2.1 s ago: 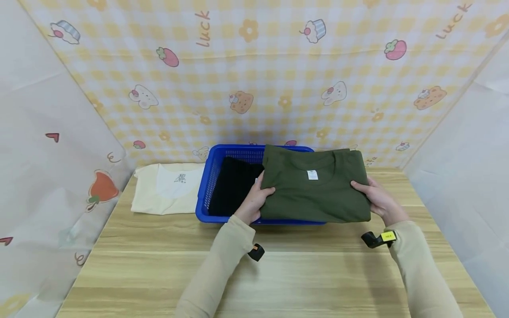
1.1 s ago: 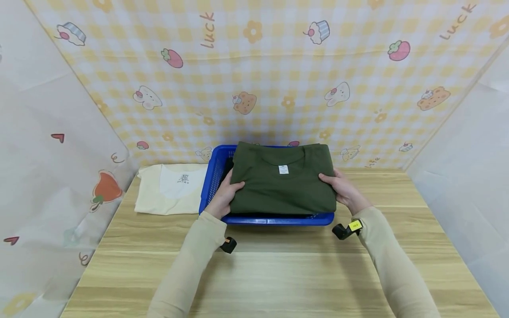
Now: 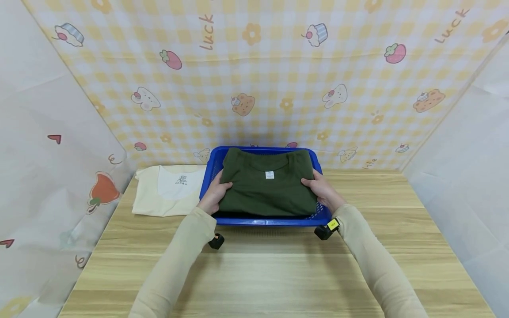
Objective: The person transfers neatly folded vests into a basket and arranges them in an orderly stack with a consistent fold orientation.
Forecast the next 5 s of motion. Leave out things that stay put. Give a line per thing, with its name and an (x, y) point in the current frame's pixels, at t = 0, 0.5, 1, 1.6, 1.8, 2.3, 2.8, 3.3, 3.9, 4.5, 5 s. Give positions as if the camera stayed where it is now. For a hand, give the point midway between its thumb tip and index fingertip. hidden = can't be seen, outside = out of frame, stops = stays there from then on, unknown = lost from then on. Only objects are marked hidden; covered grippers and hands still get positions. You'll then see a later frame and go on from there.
left hand: (225, 174) (224, 176) (223, 178) (223, 179) (223, 180) (222, 182) (222, 182) (220, 182) (208, 180) (172, 177) (144, 180)
right hand: (300, 173) (297, 175) (296, 175) (296, 176) (296, 176) (296, 179) (297, 180) (302, 180) (297, 170) (239, 163) (188, 174)

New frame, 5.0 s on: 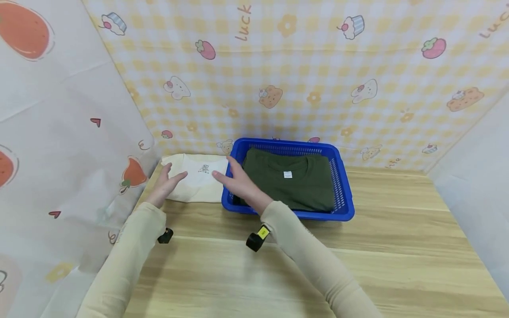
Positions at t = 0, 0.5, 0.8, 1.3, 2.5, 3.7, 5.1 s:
folded cream vest: (195, 178) (195, 178) (195, 178) (195, 178) (194, 178) (189, 186) (175, 178)
left hand: (172, 167) (169, 169) (168, 172) (168, 173) (164, 172) (161, 178) (146, 172)
right hand: (217, 163) (185, 182) (191, 189) (203, 189) (217, 183) (218, 184) (203, 173)

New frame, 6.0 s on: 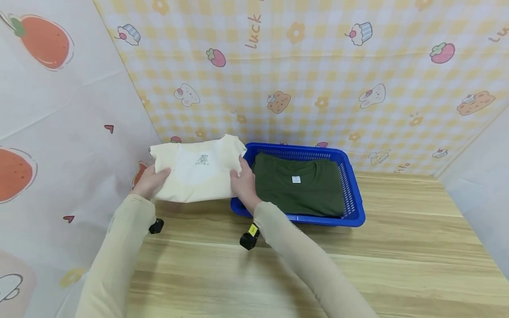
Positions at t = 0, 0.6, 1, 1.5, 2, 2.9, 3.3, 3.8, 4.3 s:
folded cream vest: (197, 170) (223, 167) (242, 168) (266, 170) (285, 174) (291, 180) stops
left hand: (164, 165) (187, 163) (204, 163) (229, 163) (250, 164) (258, 169) (258, 171) (257, 174) (256, 176)
right hand: (233, 162) (262, 164) (282, 165) (306, 168) (325, 173) (328, 178) (327, 178) (327, 181) (330, 182)

